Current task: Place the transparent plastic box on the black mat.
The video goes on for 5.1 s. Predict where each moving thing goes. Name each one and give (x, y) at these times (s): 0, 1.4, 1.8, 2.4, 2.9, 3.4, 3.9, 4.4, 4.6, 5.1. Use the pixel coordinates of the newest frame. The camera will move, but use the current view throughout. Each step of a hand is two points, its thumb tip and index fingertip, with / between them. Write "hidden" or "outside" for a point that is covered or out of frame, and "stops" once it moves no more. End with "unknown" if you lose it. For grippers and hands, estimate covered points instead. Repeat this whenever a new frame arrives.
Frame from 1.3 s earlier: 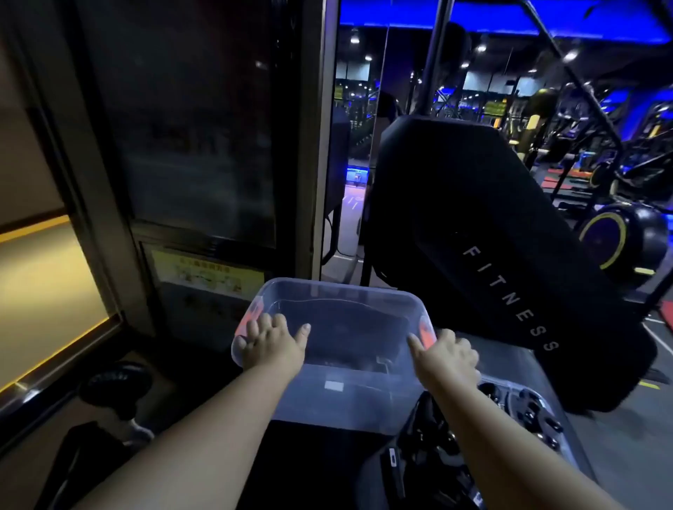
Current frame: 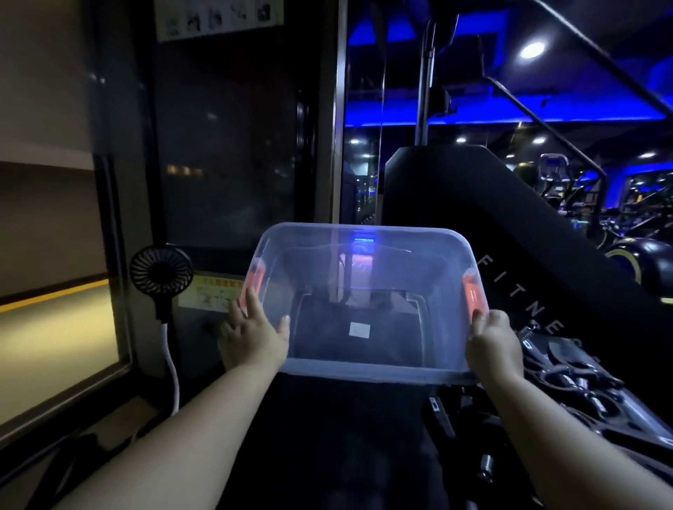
transparent plastic box with orange latches: (361, 305) (337, 322) (330, 321) (324, 319) (320, 320) (322, 319) (322, 322) (321, 322) stops
left hand: (284, 314)/(243, 283) (271, 381)/(213, 369) (276, 384)/(207, 372) (283, 389)/(221, 393) (275, 389)/(219, 397) (277, 388)/(215, 403) (321, 396)/(322, 402) (322, 398)/(321, 407) (318, 400)/(318, 408) (321, 403)/(324, 412)
right hand: (480, 309)/(479, 323) (451, 339)/(452, 347) (441, 336)/(443, 345) (433, 336)/(438, 343) (384, 362)/(394, 360) (354, 392)/(359, 386) (359, 397)/(376, 398) (362, 400)/(375, 405) (368, 405)/(379, 405) (466, 383)/(472, 375)

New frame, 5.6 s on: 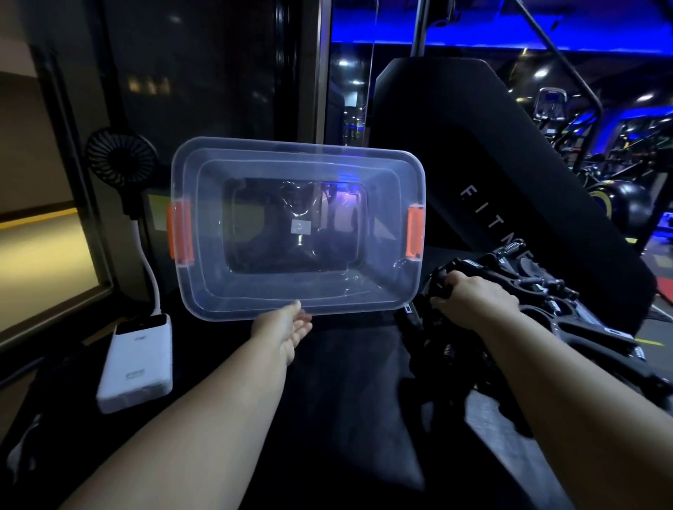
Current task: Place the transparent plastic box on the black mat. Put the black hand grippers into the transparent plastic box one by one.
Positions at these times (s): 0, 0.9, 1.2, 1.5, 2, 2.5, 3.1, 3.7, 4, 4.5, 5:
black hand gripper: (447, 300) (444, 281) (396, 297) (366, 305) (365, 323) (364, 330) (360, 252) (357, 251) (352, 247) (356, 246) (358, 239)
left hand: (300, 305)/(301, 310) (300, 308)/(300, 311) (299, 307)/(301, 311) (299, 306)/(301, 312) (300, 306)/(301, 311) (299, 306)/(300, 311) (299, 303)/(298, 307) (296, 307)/(293, 310) (295, 304)/(289, 307) (292, 303)/(285, 307) (292, 303)/(283, 305)
right hand: (429, 295)/(446, 283) (442, 268)/(447, 261) (401, 284)/(405, 280) (373, 292)/(377, 292) (367, 320)/(373, 306) (353, 322)/(352, 310) (367, 244)/(373, 234) (358, 248)/(371, 241) (362, 246)/(359, 222) (363, 231)/(360, 224) (358, 255)/(371, 216)

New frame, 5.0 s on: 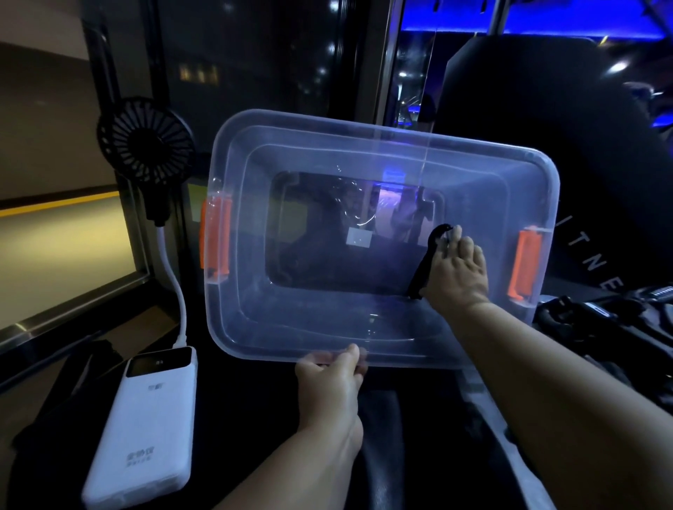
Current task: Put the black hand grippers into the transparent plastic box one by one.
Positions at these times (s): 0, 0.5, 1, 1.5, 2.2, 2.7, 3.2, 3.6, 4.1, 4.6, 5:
black hand gripper: (431, 259) (430, 258) (438, 259) (438, 260) (436, 256) (437, 260) (438, 259) (439, 260) (438, 258) (454, 270) (454, 270)
right hand: (428, 278)/(450, 231) (426, 280)/(420, 255) (429, 279)/(426, 256) (420, 289)/(426, 258) (424, 284)/(427, 251) (432, 305)/(439, 266) (416, 291)/(427, 260) (417, 291)/(428, 260) (417, 293)/(423, 257) (506, 337)/(510, 317) (573, 370)/(599, 373)

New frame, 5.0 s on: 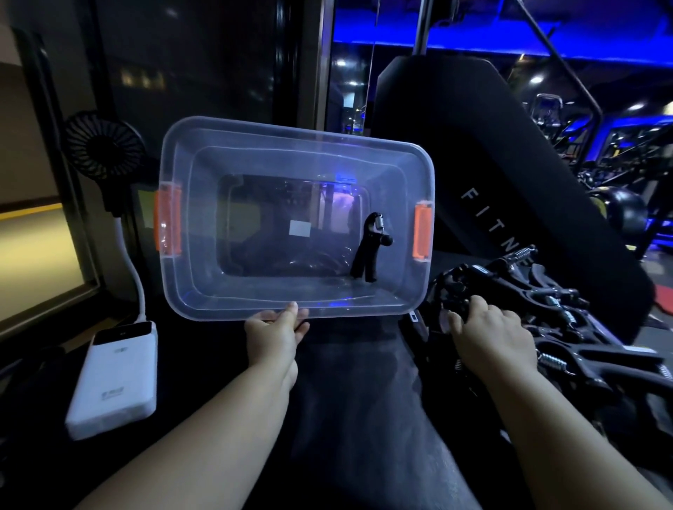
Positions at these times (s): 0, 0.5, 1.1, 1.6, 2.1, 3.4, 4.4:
black hand gripper: (452, 342) (443, 333) (398, 338) (397, 340) (384, 339) (385, 343) (365, 252)
right hand: (452, 309)/(473, 311) (434, 297)/(449, 273) (392, 321)/(394, 284) (399, 368)/(398, 318) (376, 352)/(366, 353) (377, 351)/(401, 310) (367, 264)/(412, 211)

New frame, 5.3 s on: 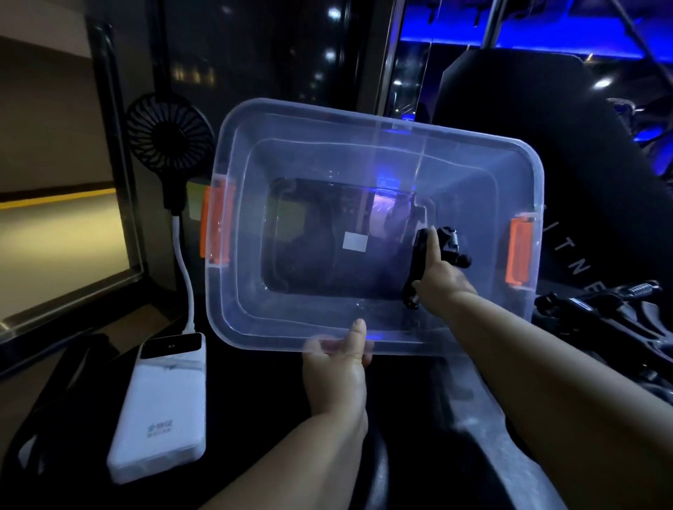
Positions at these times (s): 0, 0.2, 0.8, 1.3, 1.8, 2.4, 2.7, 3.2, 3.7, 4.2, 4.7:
black hand gripper: (524, 409) (524, 409) (524, 409) (524, 409) (524, 409) (524, 409) (524, 409) (531, 411) (516, 447) (513, 472) (515, 470)
right hand: (424, 283)/(436, 227) (425, 279)/(430, 233) (418, 277)/(433, 236) (411, 295)/(426, 241) (416, 287)/(430, 250) (432, 290)/(443, 264) (515, 350)/(522, 344) (491, 395)/(506, 381) (478, 448)/(488, 411) outside/(477, 435) (491, 507)/(485, 454)

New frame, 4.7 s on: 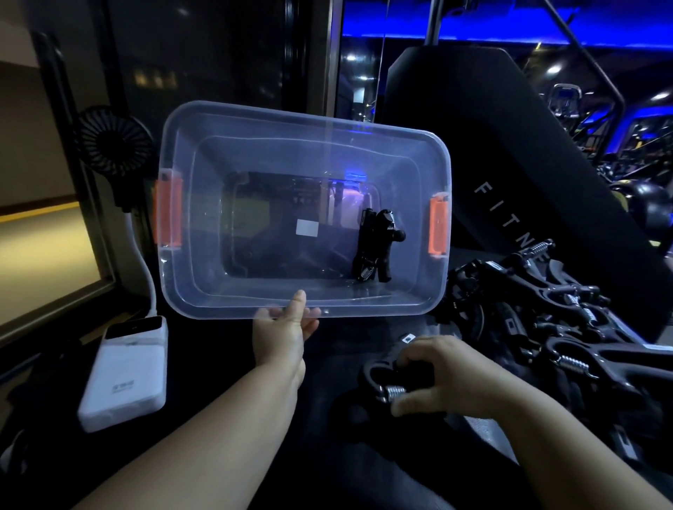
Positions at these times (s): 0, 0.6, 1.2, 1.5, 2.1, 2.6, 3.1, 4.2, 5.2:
transparent plastic box with orange latches: (303, 212) (303, 212) (302, 212) (303, 211) (306, 212) (310, 214) (314, 213) (318, 213) (301, 213)
black hand gripper: (400, 379) (414, 321) (405, 317) (400, 263) (352, 250) (349, 246) (348, 246) (351, 248) (343, 247)
right hand: (392, 414)/(396, 381) (431, 295)/(421, 295) (404, 339)/(411, 255) (403, 272)/(424, 200) (354, 250)/(355, 202) (348, 244)/(355, 205) (342, 253)/(348, 217) (332, 269)/(351, 219) (350, 258)/(372, 229)

